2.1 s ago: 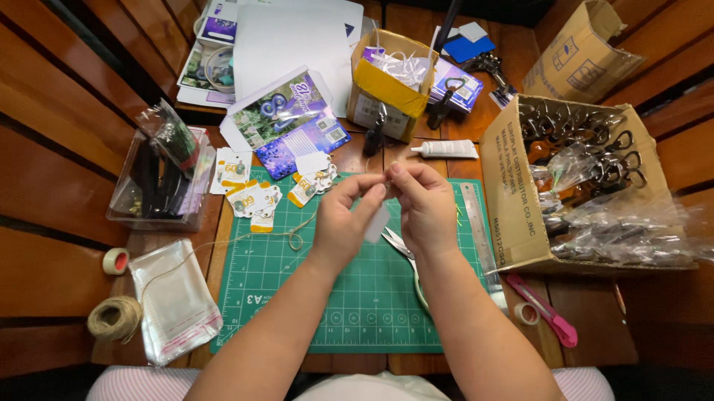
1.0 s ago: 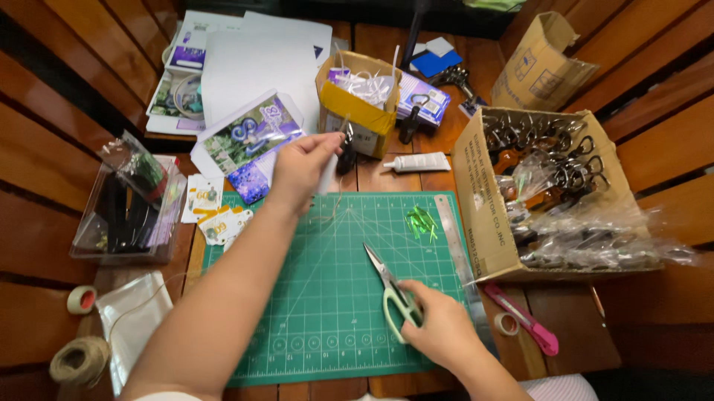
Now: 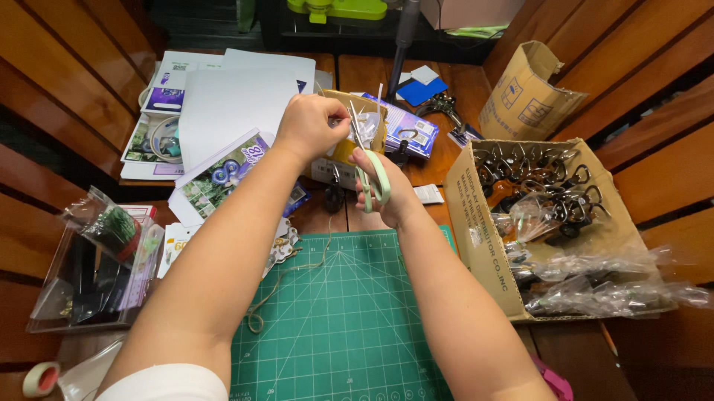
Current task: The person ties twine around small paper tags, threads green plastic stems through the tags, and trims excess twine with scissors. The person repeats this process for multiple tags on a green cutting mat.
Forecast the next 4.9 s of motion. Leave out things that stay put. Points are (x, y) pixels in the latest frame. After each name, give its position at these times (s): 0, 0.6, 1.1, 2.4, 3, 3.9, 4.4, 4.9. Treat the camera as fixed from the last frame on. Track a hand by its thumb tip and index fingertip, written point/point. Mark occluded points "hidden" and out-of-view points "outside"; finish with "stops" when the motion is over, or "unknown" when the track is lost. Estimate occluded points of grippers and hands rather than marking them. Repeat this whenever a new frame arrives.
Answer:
scissors with pale green handles: (366, 163) (365, 166) (368, 167) (424, 388) outside stops
small white and yellow paper tag: hidden hidden (329, 142) (268, 240) stops
strand of jute twine: (268, 299) (268, 296) (262, 300) (262, 300) (254, 334) (264, 340) (224, 367) (274, 336)
left hand: (351, 120)/(347, 119) (350, 126)/(345, 128) (337, 112)/(337, 112) (323, 265)/(316, 259) (350, 323)/(352, 323) (350, 347)/(343, 353) (326, 344)/(318, 317) (197, 288)/(214, 279)
right hand: (353, 149)/(351, 160) (353, 150)/(350, 165) (366, 145)/(349, 172) (440, 378)/(439, 333) (374, 315)/(351, 322) (360, 296)/(358, 285) (371, 304)/(370, 285) (389, 323)/(393, 316)

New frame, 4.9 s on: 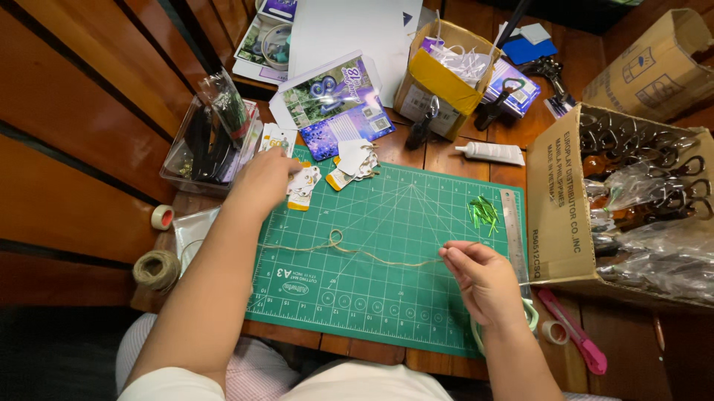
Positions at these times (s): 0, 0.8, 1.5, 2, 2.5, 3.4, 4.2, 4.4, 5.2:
small white and yellow paper tag: hidden (378, 206) (392, 224) (402, 236) (409, 217) (419, 214) (422, 228) (425, 231) (416, 245)
strand of jute twine: (337, 243) (339, 249) (332, 241) (335, 237) (332, 241) (336, 226) (337, 230) (338, 229) (321, 244)
left hand: (285, 180)/(300, 177) (386, 202)/(377, 184) (431, 231)/(431, 229) (424, 217)/(423, 218) (412, 215)/(420, 182) (422, 215)/(421, 205) (424, 214)/(430, 210) (423, 208)/(428, 194) (426, 195)/(430, 195)
right hand: (452, 252)/(457, 248) (434, 255)/(443, 216) (420, 243)/(447, 193) (432, 228)/(433, 221) (430, 223)/(432, 219) (433, 209)/(434, 208) (438, 212)/(440, 210) (438, 215)/(440, 211) (425, 221)/(423, 215)

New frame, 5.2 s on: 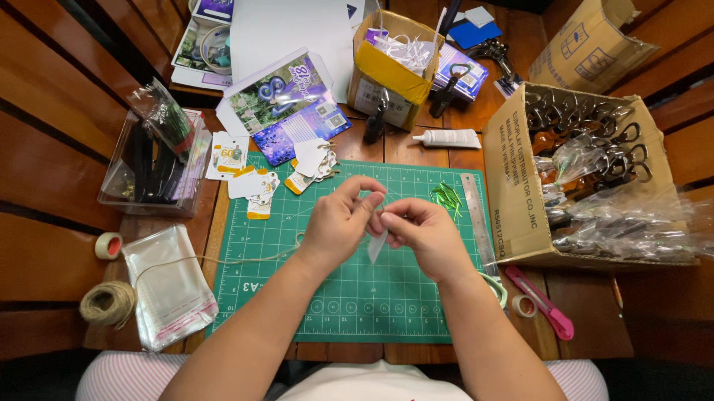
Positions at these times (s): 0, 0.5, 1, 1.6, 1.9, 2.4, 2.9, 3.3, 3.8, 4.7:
small white and yellow paper tag: (377, 244) (364, 213) (364, 213) hidden hidden hidden hidden hidden hidden (352, 215)
strand of jute twine: (284, 253) (279, 248) (374, 235) (362, 242) (359, 248) (363, 245) (374, 240) (367, 234) (367, 216) (328, 230)
left hand: (379, 193)/(384, 192) (389, 211)/(398, 203) (386, 214)/(385, 213) (376, 217)/(367, 217) (378, 221)/(367, 222) (373, 215)/(358, 221) (378, 237)/(365, 230) (364, 211)/(353, 215) (362, 229)/(365, 207) (369, 199)/(365, 205)
right hand: (384, 218)/(382, 212) (399, 198)/(397, 199) (396, 209)/(397, 206) (395, 215)/(399, 206) (399, 216)/(402, 208) (401, 219)/(405, 209) (401, 215)/(409, 205) (397, 220)/(405, 213) (387, 217)/(384, 209) (445, 277)/(451, 257)

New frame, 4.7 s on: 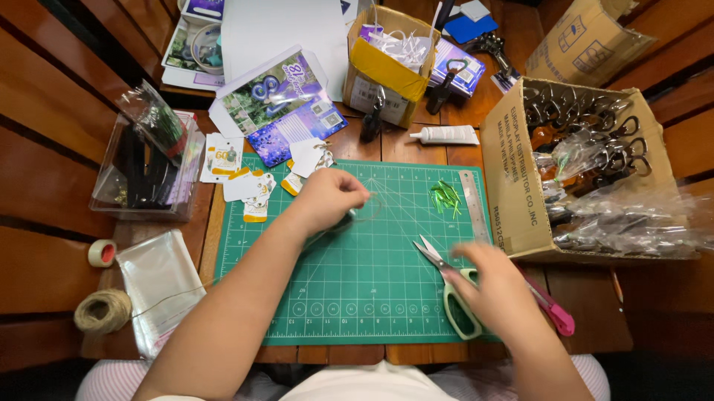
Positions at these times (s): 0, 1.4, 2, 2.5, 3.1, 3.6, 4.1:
scissors with pale green handles: (446, 276) (398, 253) (399, 250) (430, 264) stops
small white and yellow paper tag: (350, 214) hidden hidden hidden hidden hidden (388, 201)
strand of jute twine: (326, 232) (249, 270) (252, 269) (347, 243) stops
left hand: (367, 197)/(363, 203) (381, 192)/(371, 199) (379, 198)/(378, 200) (356, 178)/(361, 177) (392, 192)/(390, 185) (380, 186)/(388, 180) (390, 193)/(393, 179)
right hand: (445, 274)/(450, 254) (400, 256)/(378, 257) (402, 246)/(379, 252) (420, 282)/(437, 255) (391, 193)/(395, 178) (387, 181)/(384, 173) (396, 175)/(396, 168)

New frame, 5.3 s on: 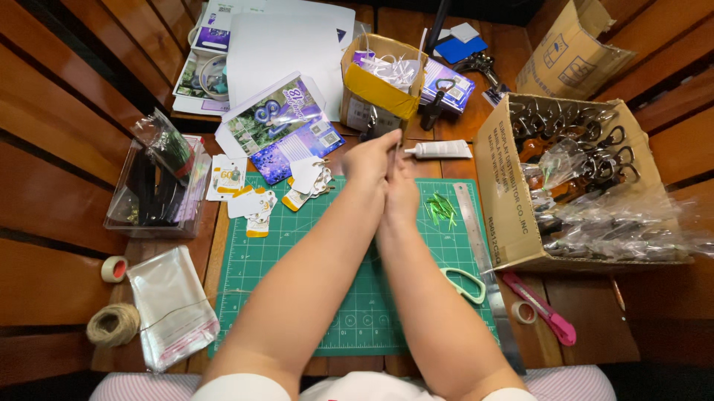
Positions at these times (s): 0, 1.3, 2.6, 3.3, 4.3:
small white and yellow paper tag: hidden (370, 185) (372, 191) (368, 208) (373, 201)
left hand: (423, 123)/(413, 128) (381, 162)/(378, 163) (374, 189)/(372, 186) (372, 202)/(368, 197) (372, 180)/(369, 171)
right hand: (386, 155)/(384, 151) (382, 170)/(382, 166) (380, 180)/(377, 174) (371, 192)/(374, 183) (373, 186)/(376, 184)

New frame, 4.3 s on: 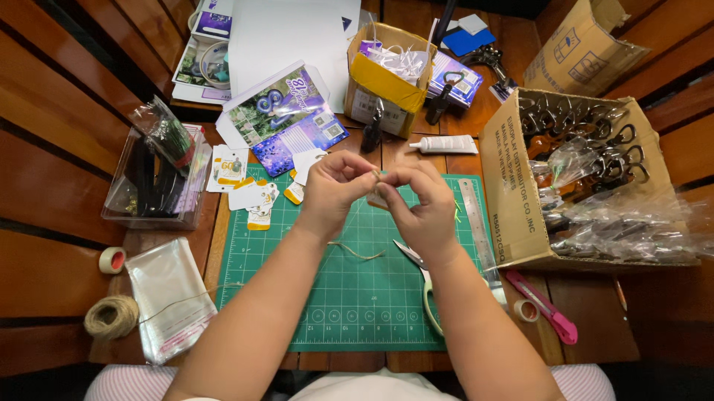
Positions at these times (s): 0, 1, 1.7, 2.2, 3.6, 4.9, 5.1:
small white and yellow paper tag: (379, 198) (371, 203) (383, 188) (373, 212) (366, 204) hidden hidden
left hand: (378, 177)/(376, 167) (382, 187)/(376, 170) (383, 166)/(383, 157) (391, 182)/(384, 166) (383, 171)/(391, 177) (389, 190)/(381, 198) (387, 190)/(379, 201)
right hand: (380, 183)/(383, 181) (380, 172)/(378, 173) (387, 162)/(386, 164) (395, 157)/(392, 160) (389, 164)/(383, 159) (397, 169)/(394, 179) (396, 169)/(391, 177)

